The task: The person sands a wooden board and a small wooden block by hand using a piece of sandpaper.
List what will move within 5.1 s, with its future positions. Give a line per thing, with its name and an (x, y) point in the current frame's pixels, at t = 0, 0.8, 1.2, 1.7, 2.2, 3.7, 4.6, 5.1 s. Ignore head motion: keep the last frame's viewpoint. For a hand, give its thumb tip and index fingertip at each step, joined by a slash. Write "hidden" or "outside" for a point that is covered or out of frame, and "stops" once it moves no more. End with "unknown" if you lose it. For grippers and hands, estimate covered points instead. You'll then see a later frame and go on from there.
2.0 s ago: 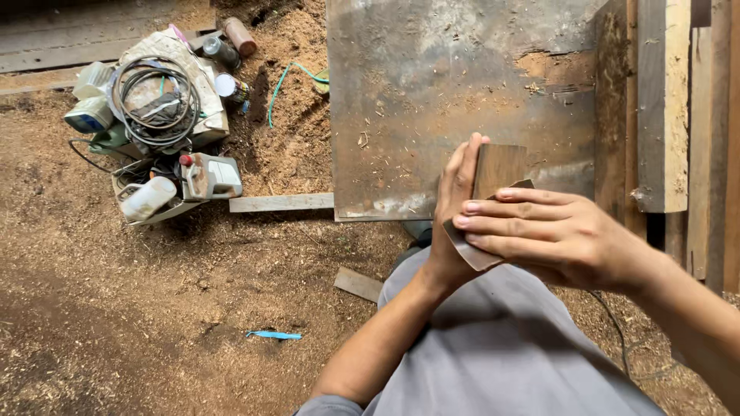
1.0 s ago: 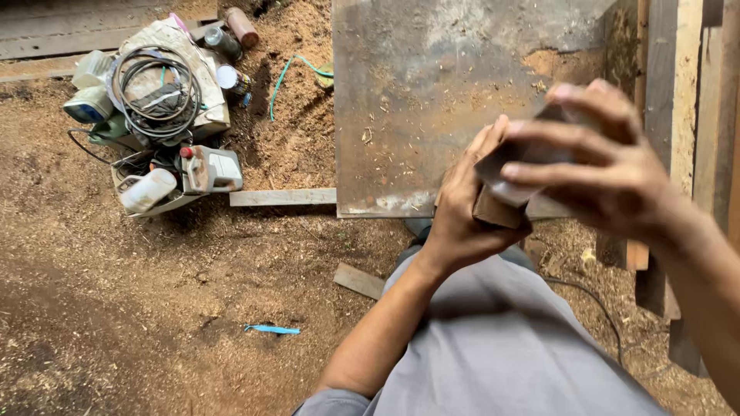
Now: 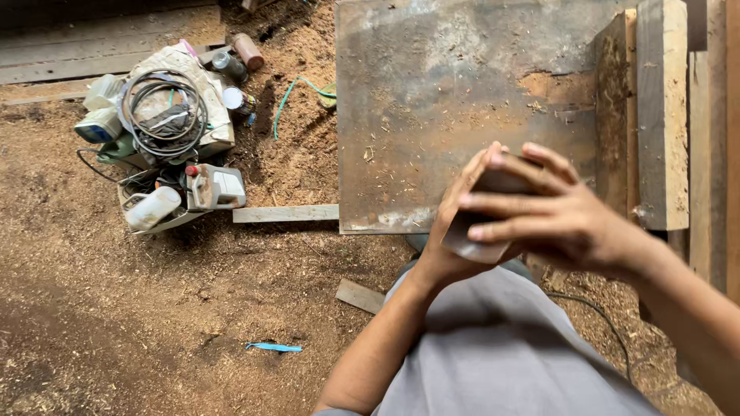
brown wooden workpiece: (504, 202) (502, 197) (499, 204) (494, 199) (489, 202) (525, 183) (529, 195) (548, 204)
dark piece of sandpaper: (488, 217) (498, 184) (497, 179) (481, 216) (511, 191) (530, 230) (542, 216) (561, 201)
left hand: (524, 239)/(493, 152) (518, 233)/(490, 146) (518, 225)/(499, 160) (514, 225)/(490, 150) (504, 235)/(486, 151) (565, 218)/(501, 157) (575, 258)/(514, 163) (586, 258)/(533, 156)
right hand: (503, 245)/(477, 239) (493, 204)/(480, 211) (496, 202)/(481, 195) (490, 246)/(467, 235) (497, 220)/(499, 204) (543, 236)/(528, 236) (563, 239)/(540, 242) (582, 235)/(565, 231)

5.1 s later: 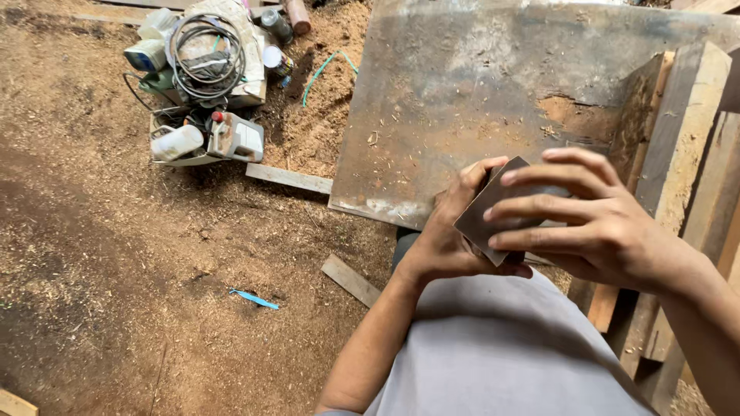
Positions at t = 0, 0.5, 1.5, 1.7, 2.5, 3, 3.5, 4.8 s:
brown wooden workpiece: (499, 214) (514, 229) (467, 205) (460, 215) (455, 218) (456, 215) (454, 213) (462, 213)
dark piece of sandpaper: (504, 210) (512, 196) (465, 243) (487, 188) (461, 212) (481, 167) (468, 202) (475, 169)
left hand: (524, 275)/(494, 164) (530, 281)/(530, 190) (463, 293)/(467, 166) (471, 281)/(457, 165) (467, 271)/(449, 160) (471, 274)/(446, 158) (479, 266)/(457, 155) (474, 268)/(456, 158)
right hand: (517, 248)/(497, 238) (536, 232)/(515, 223) (488, 278)/(460, 268) (490, 235)/(476, 228) (486, 240)/(472, 245) (487, 209)/(477, 213) (488, 232)/(476, 236) (473, 208)/(459, 211)

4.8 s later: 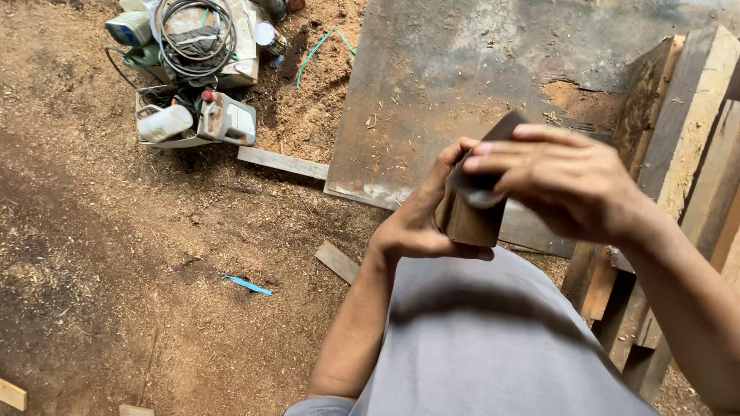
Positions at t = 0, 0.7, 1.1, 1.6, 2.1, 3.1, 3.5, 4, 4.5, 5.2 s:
brown wooden workpiece: (474, 206) (477, 205) (490, 192) (468, 203) (472, 214) (462, 198) (463, 194) (479, 169) (473, 180) (483, 183)
dark piece of sandpaper: (491, 159) (487, 190) (482, 241) (500, 155) (481, 175) (478, 147) (490, 163) (520, 159) (503, 170) (504, 157)
left hand: (484, 262)/(470, 147) (490, 263)/(482, 149) (484, 275)/(486, 154) (472, 256)/(472, 134) (466, 258)/(486, 145) (447, 239)/(483, 134) (440, 236)/(508, 138) (501, 203)/(493, 146) (492, 217)/(489, 168) (497, 213)/(486, 156)
right hand: (489, 201)/(473, 204) (498, 219)/(488, 223) (503, 272)/(494, 269) (498, 198)/(485, 202) (484, 211)/(465, 213) (475, 193)/(469, 192) (508, 205)/(500, 188) (522, 200)/(526, 188) (502, 202)/(505, 190) (497, 185)/(503, 177)

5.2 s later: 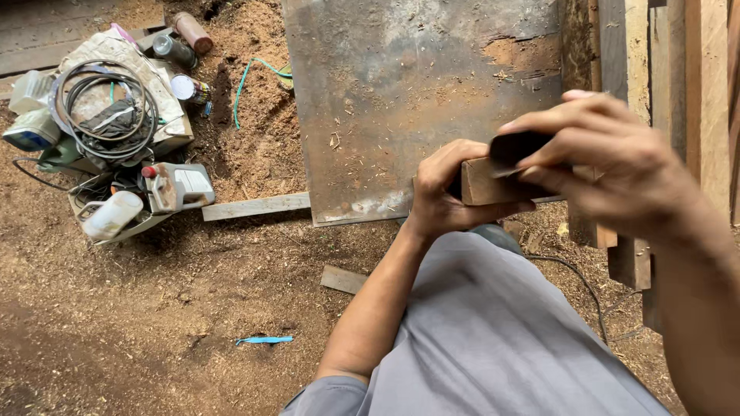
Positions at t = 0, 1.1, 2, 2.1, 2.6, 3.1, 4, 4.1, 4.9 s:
brown wooden workpiece: (499, 183) (518, 206) (510, 215) (512, 217) (524, 219) (510, 217) (486, 211) (484, 210) hidden
dark piece of sandpaper: (518, 153) (543, 167) (521, 183) (524, 186) (567, 185) (487, 237) (485, 212) (491, 184) (471, 163)
left hand: (524, 208)/(494, 154) (527, 236)/(513, 180) (533, 239)/(517, 183) (533, 241)/(518, 187) (528, 250)/(519, 191) (514, 232)/(504, 188) (520, 222)/(506, 175) (520, 219)/(504, 165) (504, 180)/(491, 151)
right hand: (520, 183)/(524, 174) (551, 192)/(548, 184) (537, 216)/(543, 201) (539, 210)/(543, 198) (572, 214)/(571, 201) (520, 268)/(503, 259) (494, 222)/(500, 223) (494, 215)/(500, 209) (464, 173)/(485, 172)

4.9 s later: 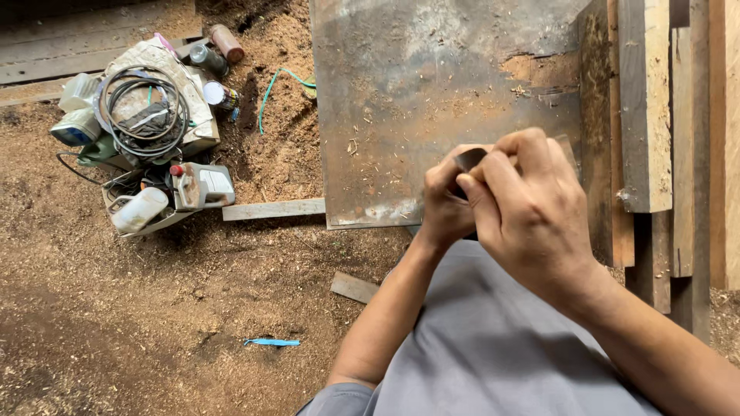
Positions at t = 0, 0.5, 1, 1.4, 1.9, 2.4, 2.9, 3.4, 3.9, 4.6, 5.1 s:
brown wooden workpiece: hidden hidden hidden hidden (510, 181) (505, 207) (518, 229) (515, 237) (491, 224) (504, 221) (504, 214)
dark piece of sandpaper: (473, 161) (481, 136) (463, 136) (509, 149) (572, 166) (535, 207) (530, 214) (545, 236) (517, 227) (526, 223) (524, 216)
left hand: (509, 181)/(496, 152) (507, 182)/(489, 164) (506, 183)/(490, 160) (500, 185)/(483, 160) (517, 214)/(497, 155) (502, 213)/(492, 184) (514, 241)/(516, 218) (522, 250)/(514, 224) (483, 231)/(487, 199) (494, 230)/(496, 200) (502, 237)/(492, 196)
right hand: (466, 170)/(487, 170) (466, 155)/(482, 130) (457, 153)/(456, 116) (476, 166)/(454, 122) (587, 199)/(554, 158) (554, 241)/(514, 181) (534, 248)/(498, 182) (553, 265)/(519, 199) (521, 255)/(497, 189) (528, 248)/(507, 183) (511, 240)/(509, 175)

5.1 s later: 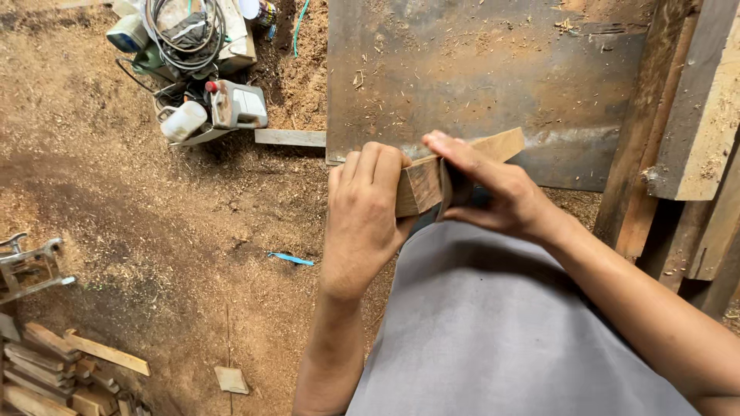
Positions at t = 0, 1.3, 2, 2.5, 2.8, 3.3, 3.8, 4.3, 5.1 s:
brown wooden workpiece: (425, 183) (426, 176) (419, 180) (414, 170) (419, 166) (408, 163) (414, 174) (413, 185) (409, 175)
dark piece of sandpaper: (453, 187) (450, 177) (449, 178) (448, 178) (462, 166) (435, 195) (444, 171) (451, 177) (425, 184)
left hand: (426, 208)/(405, 160) (403, 197)/(402, 160) (400, 194)/(400, 164) (408, 185)/(394, 147) (418, 191)/(393, 146) (398, 170)/(391, 139) (425, 185)/(401, 149) (425, 209)/(403, 159) (426, 182)/(399, 149)
right hand: (442, 212)/(433, 136) (439, 205)/(456, 172) (447, 208)/(453, 174) (441, 208)/(444, 130) (452, 194)/(458, 131) (436, 223)/(442, 161) (436, 208)/(437, 128) (442, 210)/(432, 131) (443, 220)/(419, 149)

